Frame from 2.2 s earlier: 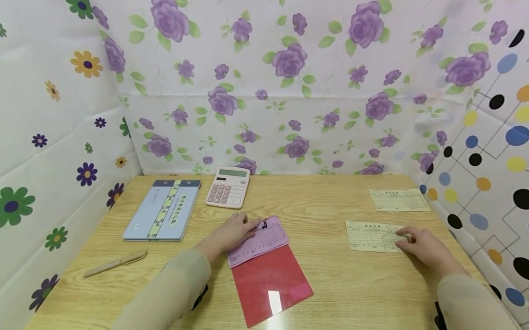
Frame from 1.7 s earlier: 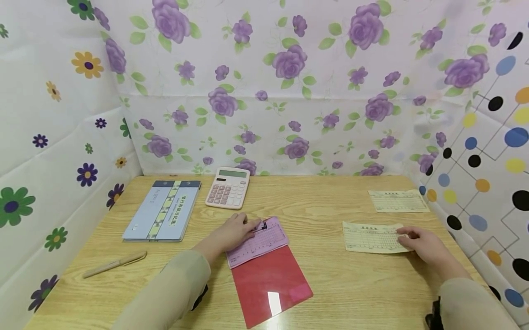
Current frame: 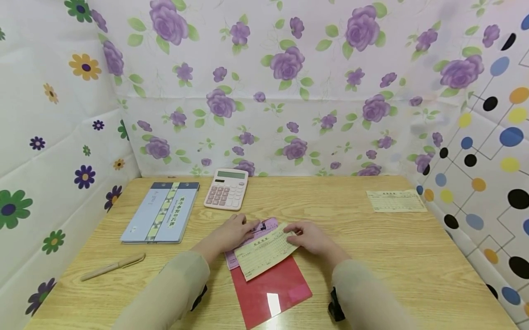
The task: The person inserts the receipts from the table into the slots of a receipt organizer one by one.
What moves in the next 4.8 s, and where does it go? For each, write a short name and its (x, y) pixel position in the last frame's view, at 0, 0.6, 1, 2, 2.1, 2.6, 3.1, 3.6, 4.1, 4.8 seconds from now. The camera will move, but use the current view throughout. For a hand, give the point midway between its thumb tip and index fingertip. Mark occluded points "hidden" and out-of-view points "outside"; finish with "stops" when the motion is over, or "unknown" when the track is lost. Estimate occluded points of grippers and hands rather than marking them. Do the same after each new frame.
pale yellow paper receipt: (265, 251) (257, 254) (257, 252) (256, 243) stops
pale yellow paper receipt: (396, 201) (396, 201) (396, 201) (396, 201) (396, 201) (396, 201) (395, 200) (392, 206) (387, 225) (380, 227)
right hand: (282, 232) (269, 237) (269, 236) (267, 231) (267, 230) (298, 219) (361, 211) (361, 218) (349, 231) (382, 224)

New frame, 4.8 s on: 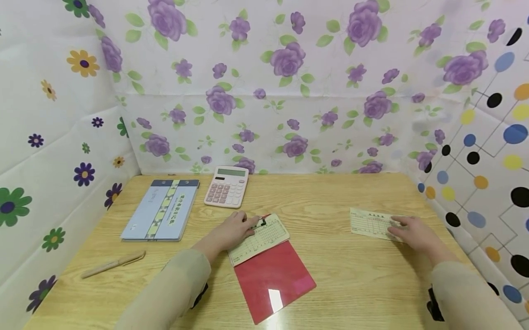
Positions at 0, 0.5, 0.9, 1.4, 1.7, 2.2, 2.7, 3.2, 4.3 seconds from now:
pale yellow paper receipt: (380, 225) (381, 226) (377, 229) (376, 229) (374, 230) (367, 227) (336, 218) (296, 235) (260, 248)
right hand: (382, 222) (400, 224) (395, 227) (394, 228) (391, 227) (381, 223) (353, 211) (311, 219) (273, 230)

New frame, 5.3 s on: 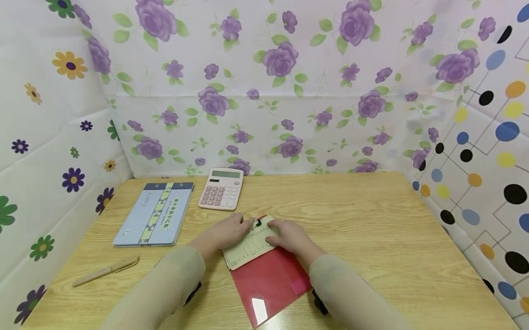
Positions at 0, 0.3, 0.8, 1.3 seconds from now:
pale yellow paper receipt: (252, 243) (252, 243) (253, 242) (272, 238)
red clipboard receipt organizer: (266, 269) (266, 269) (264, 270) (280, 265)
right hand: (263, 229) (262, 228) (265, 231) (285, 230)

